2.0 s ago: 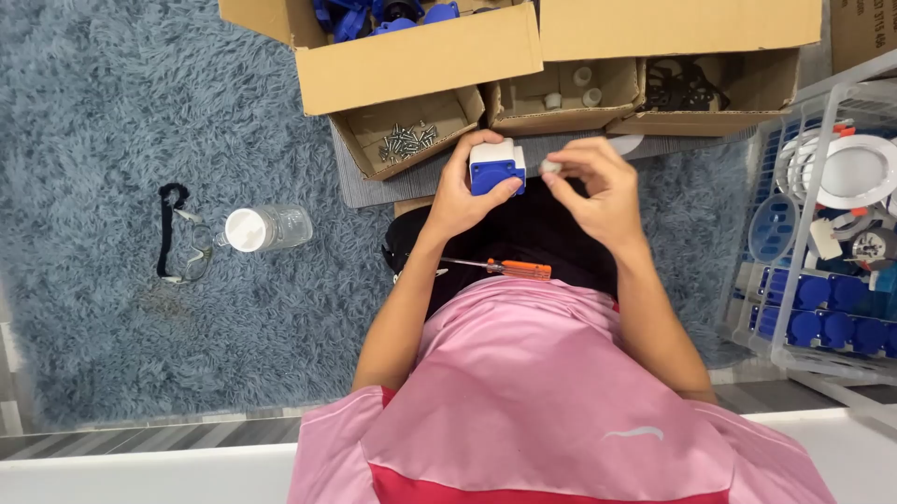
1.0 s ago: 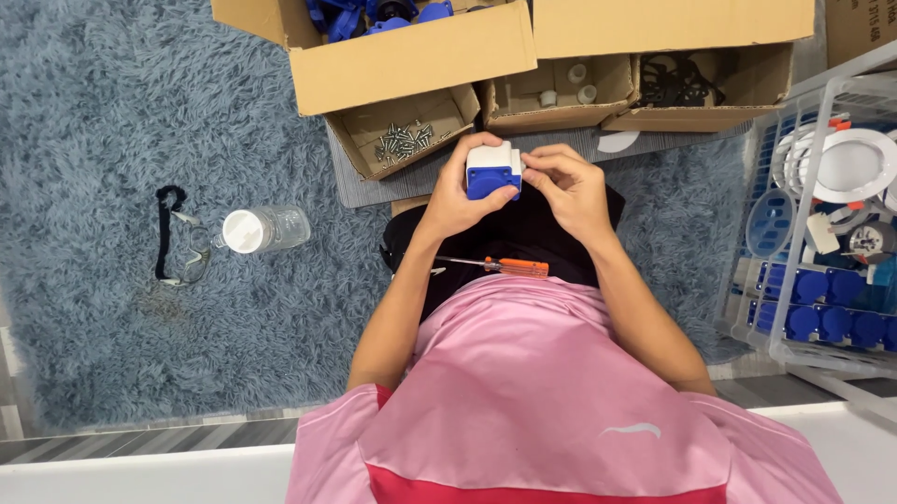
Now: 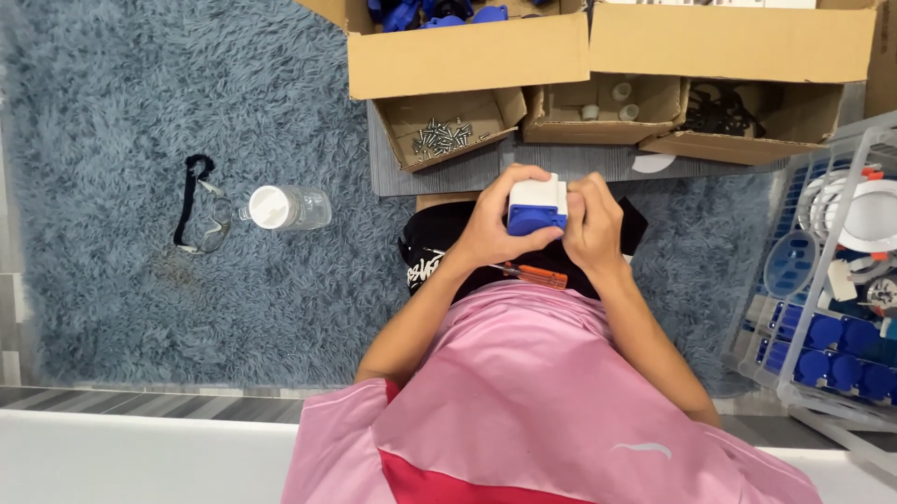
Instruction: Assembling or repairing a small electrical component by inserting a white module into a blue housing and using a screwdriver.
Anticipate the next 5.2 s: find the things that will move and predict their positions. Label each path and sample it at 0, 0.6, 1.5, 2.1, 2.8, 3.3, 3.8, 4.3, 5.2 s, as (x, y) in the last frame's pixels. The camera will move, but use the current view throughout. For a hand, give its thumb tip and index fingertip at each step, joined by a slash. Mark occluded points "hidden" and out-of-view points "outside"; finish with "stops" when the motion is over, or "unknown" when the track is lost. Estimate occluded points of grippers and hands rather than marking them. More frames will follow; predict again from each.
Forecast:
blue and white socket housing: (537, 204) (522, 188) (526, 170) stops
orange-handled screwdriver: (519, 270) (516, 266) (611, 245) (616, 134) (529, 116) (538, 114) (635, 158) (658, 161) (708, 157)
small metal screw: hidden hidden hidden hidden hidden (451, 117) (468, 146) (480, 151) (529, 180)
left hand: (559, 237)/(547, 179) (543, 207)/(520, 157) (544, 198)/(506, 147) (548, 190)/(510, 142) (536, 184)/(502, 140) (523, 194)/(488, 152) (481, 157)/(469, 129) (472, 160)/(474, 139) (521, 190)/(520, 178)
right hand: (573, 192)/(563, 197) (535, 278)/(537, 259) (671, 263)/(678, 241) (654, 148)/(710, 131) (531, 119)/(555, 97) (551, 118)/(580, 94) (698, 168)/(744, 156) (742, 176)/(781, 159) (750, 154)/(865, 97)

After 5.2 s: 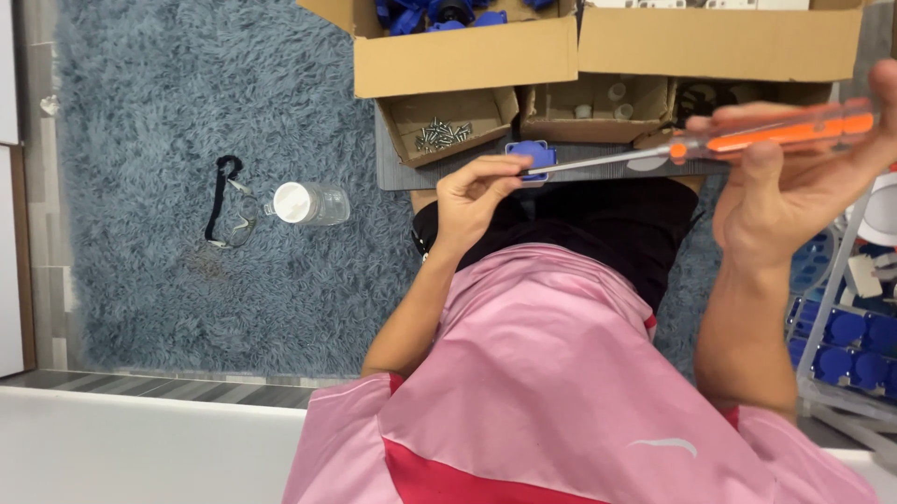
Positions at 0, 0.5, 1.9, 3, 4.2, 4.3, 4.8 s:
orange-handled screwdriver: (697, 147) (631, 134) (587, 136) (589, 127) (586, 128) (590, 125) (588, 134)
small metal screw: (524, 174) (555, 176) hidden hidden hidden hidden hidden
left hand: (519, 185)/(517, 173) (554, 197)/(538, 154) (544, 191)/(533, 161) stops
right hand: (741, 144)/(851, 83) (634, 130)/(698, 65) (548, 157)/(582, 74) (612, 146)/(569, 78) (559, 141)/(568, 84) (542, 135)/(571, 72) (615, 149)/(569, 87)

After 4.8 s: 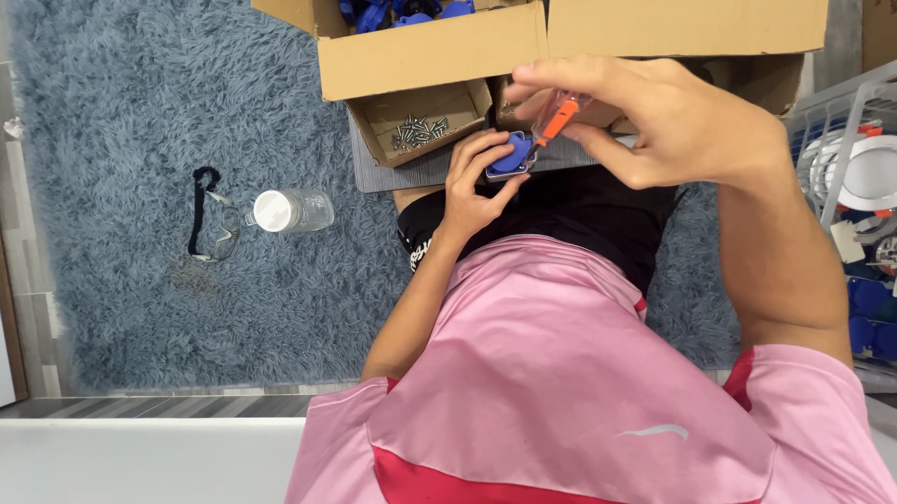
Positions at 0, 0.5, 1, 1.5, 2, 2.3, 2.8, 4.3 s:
right hand: (586, 133)/(530, 71) (519, 116)/(545, 48) (553, 153)/(527, 90) (544, 139)/(525, 77) (530, 136)/(524, 76) (518, 161)/(514, 81) (517, 142)/(520, 72) (533, 138)/(556, 85)

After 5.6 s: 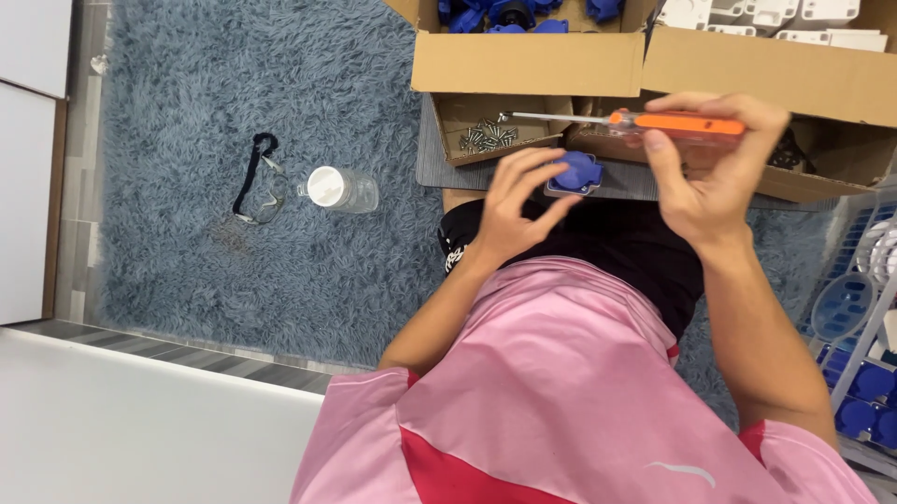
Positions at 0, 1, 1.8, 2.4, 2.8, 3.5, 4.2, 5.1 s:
orange-handled screwdriver: (626, 122) (665, 128) (684, 129) (696, 102) (666, 99) (653, 93) stops
small metal screw: (503, 116) (511, 124) (528, 132) (608, 160) hidden hidden hidden hidden
left hand: (577, 199)/(565, 166) (506, 132)/(515, 102) (521, 142)/(533, 114) (585, 201)/(583, 152) stops
right hand: (653, 131)/(713, 113) (705, 140)/(783, 118) (696, 137)/(846, 84) (680, 102)/(766, 28) (662, 100)/(700, 27) (592, 101)/(649, 28) (602, 97)/(641, 24) (593, 100)/(648, 23)

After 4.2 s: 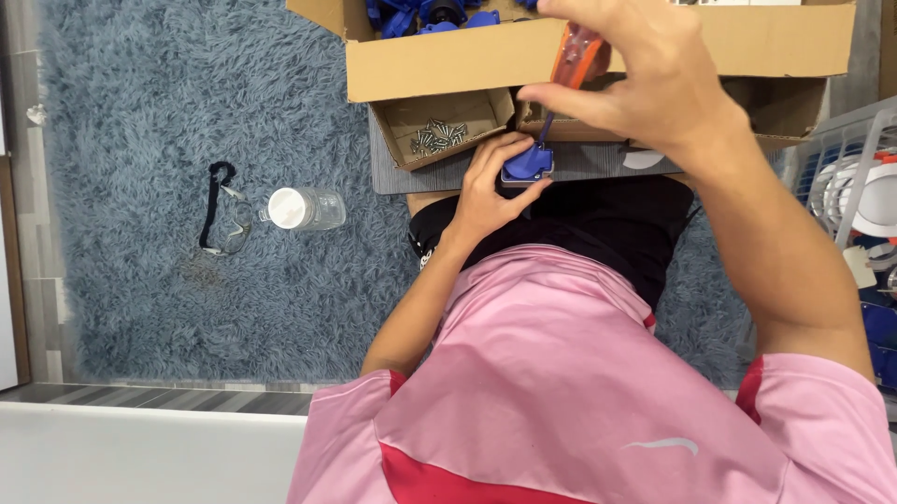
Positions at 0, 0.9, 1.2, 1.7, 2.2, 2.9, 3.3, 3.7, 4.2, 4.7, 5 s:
orange-handled screwdriver: (570, 70) (572, 74) (570, 80) (574, 78) (573, 77) (564, 86) (567, 88) (565, 96) (560, 107) (567, 103) (586, 83)
right hand: (527, 84)/(548, 7) (519, 87)/(553, 6) (596, 94)/(556, 10) (519, 92)/(556, 14) (555, 100)/(555, 25) (571, 103)/(548, 22) (517, 108)/(542, 24) (548, 122)/(542, 53) (554, 125)/(551, 66) (566, 111)/(572, 49) (627, 61)/outside

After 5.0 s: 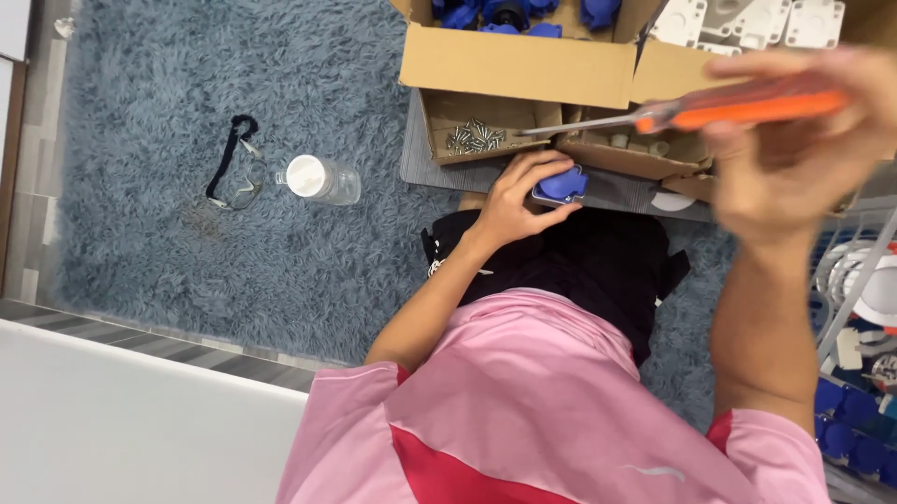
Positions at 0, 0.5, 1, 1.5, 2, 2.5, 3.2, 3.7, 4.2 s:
orange-handled screwdriver: (673, 116) (565, 124) (608, 136) (634, 163) (646, 207) (651, 213) (663, 227) (654, 226) (536, 218)
small metal screw: hidden hidden (495, 116) (497, 126) (504, 178) (504, 185) (520, 216) (519, 229) (540, 265)
left hand: (574, 205)/(569, 164) (579, 196)/(576, 160) (541, 213)/(534, 180) (494, 173)/(480, 144) (504, 192)/(505, 162) (502, 195)/(491, 180) (522, 228)/(505, 222) (537, 246)/(527, 229) (553, 236)/(544, 162)
right hand: (714, 105)/(832, 62) (575, 129)/(603, 101) (640, 150)/(689, 131) (679, 180)/(732, 174) (705, 222)/(757, 207) (713, 227)/(764, 210) (711, 234)/(784, 209) (690, 220)/(786, 182) (578, 225)/(609, 180)

